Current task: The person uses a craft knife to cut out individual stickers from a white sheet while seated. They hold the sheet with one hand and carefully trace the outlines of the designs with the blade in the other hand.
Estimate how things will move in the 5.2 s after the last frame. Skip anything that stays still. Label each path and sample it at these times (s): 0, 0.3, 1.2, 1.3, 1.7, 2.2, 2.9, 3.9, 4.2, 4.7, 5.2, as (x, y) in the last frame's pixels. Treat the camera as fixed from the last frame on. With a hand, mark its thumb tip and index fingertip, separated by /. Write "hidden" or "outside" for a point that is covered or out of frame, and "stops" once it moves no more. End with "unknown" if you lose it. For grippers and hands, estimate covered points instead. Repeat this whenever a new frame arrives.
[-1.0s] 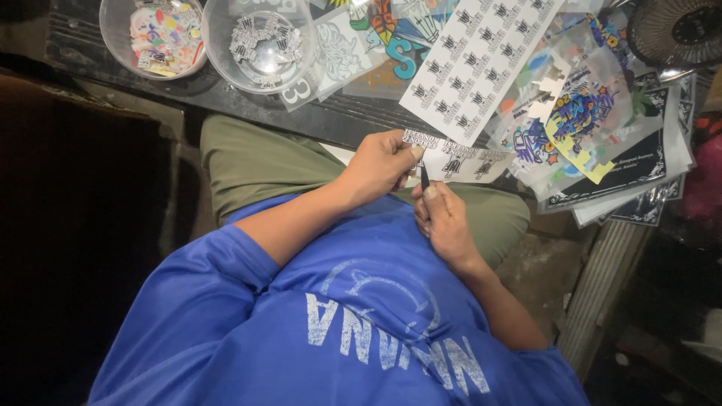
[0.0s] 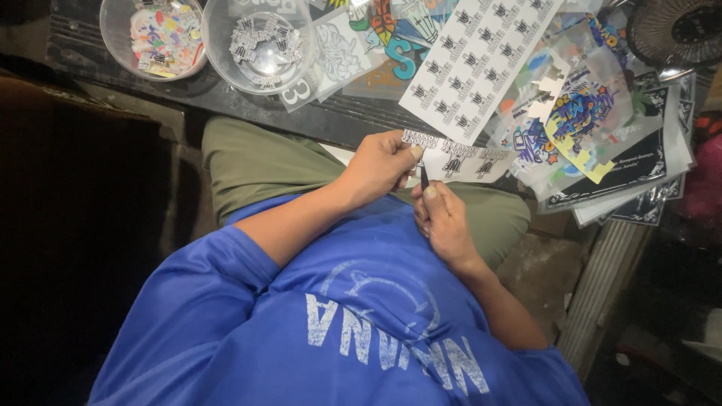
left hand: (412, 153)/(415, 162) (414, 156)/(416, 160) (422, 161)/(421, 164) stops

